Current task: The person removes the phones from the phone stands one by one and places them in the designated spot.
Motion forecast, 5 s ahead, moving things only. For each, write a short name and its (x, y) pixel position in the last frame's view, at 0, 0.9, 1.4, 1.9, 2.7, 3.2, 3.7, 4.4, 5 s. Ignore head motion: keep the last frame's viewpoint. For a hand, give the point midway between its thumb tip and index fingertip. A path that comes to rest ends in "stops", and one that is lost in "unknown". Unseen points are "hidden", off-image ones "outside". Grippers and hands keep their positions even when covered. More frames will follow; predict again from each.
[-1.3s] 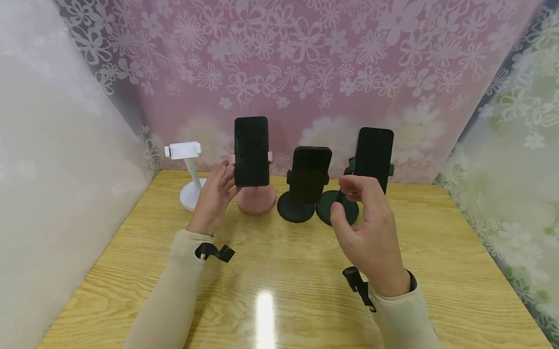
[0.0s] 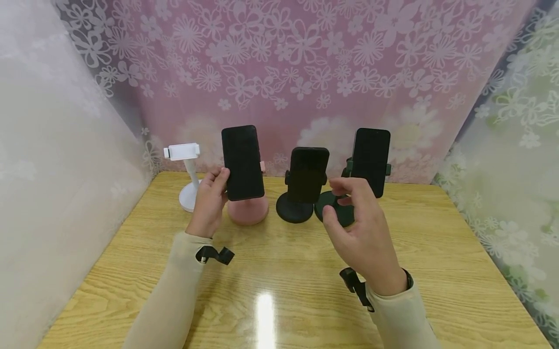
black smartphone: (243, 163) (240, 176) (238, 182) (257, 199) (284, 234) (282, 229) (285, 229) (285, 227) (282, 224)
pink phone stand: (248, 204) (237, 219) (234, 226) (253, 255) (255, 263) (255, 263) (256, 265) (264, 272) (260, 268)
left hand: (233, 168) (243, 185) (244, 196) (256, 209) (285, 239) (267, 242) (267, 242) (268, 241) (262, 237)
right hand: (334, 195) (324, 198) (317, 202) (316, 202) (311, 208) (309, 219) (308, 239) (305, 245) (301, 226)

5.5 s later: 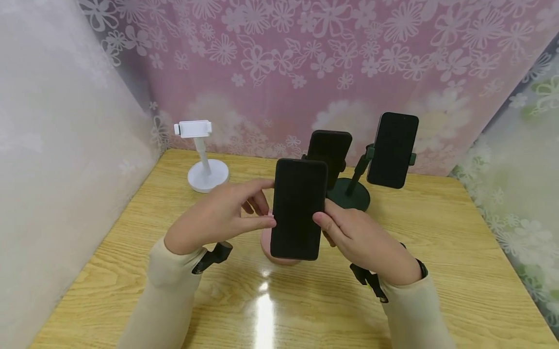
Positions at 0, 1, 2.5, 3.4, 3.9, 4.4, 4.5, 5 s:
left hand: (283, 205) (283, 209) (276, 223) (277, 224) (279, 222) (282, 219) (282, 219) (279, 224)
right hand: (323, 225) (321, 221) (321, 219) (293, 167) (282, 169) (283, 174) (285, 175) (284, 178)

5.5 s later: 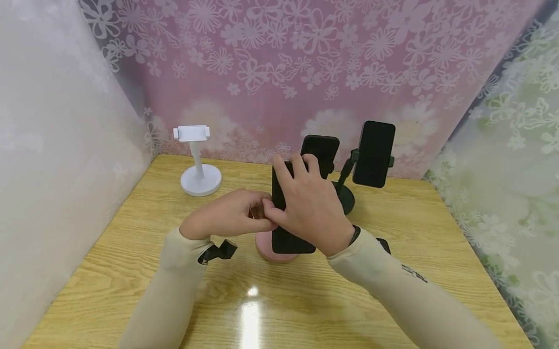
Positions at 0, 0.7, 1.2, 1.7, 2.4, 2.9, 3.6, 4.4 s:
black smartphone: (293, 207) (295, 210) (298, 212) (298, 210) (302, 211) stops
left hand: (279, 222) (278, 224) (283, 222) (293, 217) (300, 210) (297, 218) (289, 224) (289, 224)
right hand: (278, 179) (282, 180) (286, 180) stops

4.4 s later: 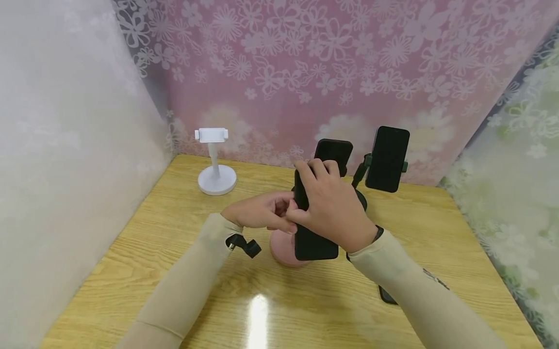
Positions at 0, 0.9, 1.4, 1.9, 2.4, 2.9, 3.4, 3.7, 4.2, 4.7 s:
left hand: (301, 224) (304, 223) (303, 223) (304, 224) (305, 223) (305, 223) (306, 221) (310, 219) (311, 218) (308, 212)

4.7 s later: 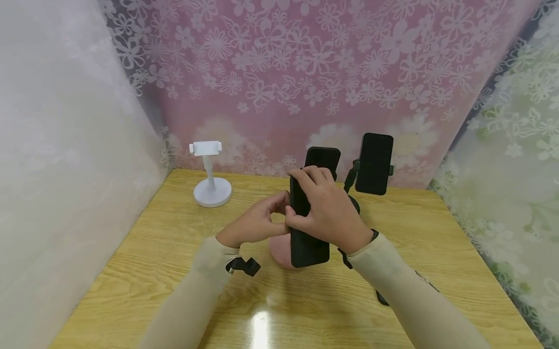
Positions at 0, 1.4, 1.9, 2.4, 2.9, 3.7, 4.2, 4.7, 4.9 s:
black smartphone: (309, 221) (306, 221) (303, 222) (308, 236) (329, 285) (343, 290) (343, 288) (344, 286) (347, 280)
pink phone stand: (285, 246) (284, 246) (286, 246) (292, 239) (296, 238) stops
right hand: (292, 191) (292, 192) (290, 195) (306, 226) (325, 271) (322, 262) (322, 262) (324, 261) (329, 256)

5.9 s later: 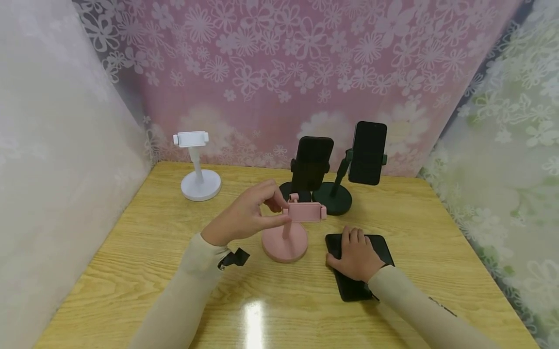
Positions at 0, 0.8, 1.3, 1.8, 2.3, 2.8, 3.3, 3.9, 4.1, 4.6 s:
pink phone stand: (288, 230) (289, 231) (289, 229) (289, 226) (291, 228) (286, 230) (237, 201) (243, 173) (244, 172) (248, 167)
left hand: (294, 215) (294, 215) (294, 215) (292, 216) (301, 204) (295, 206) (243, 175) (240, 146) (235, 145) (259, 170)
right hand: (341, 240) (344, 243) (346, 195) (328, 198) (335, 201) (341, 195) (349, 190) (350, 184) (348, 182) (343, 178)

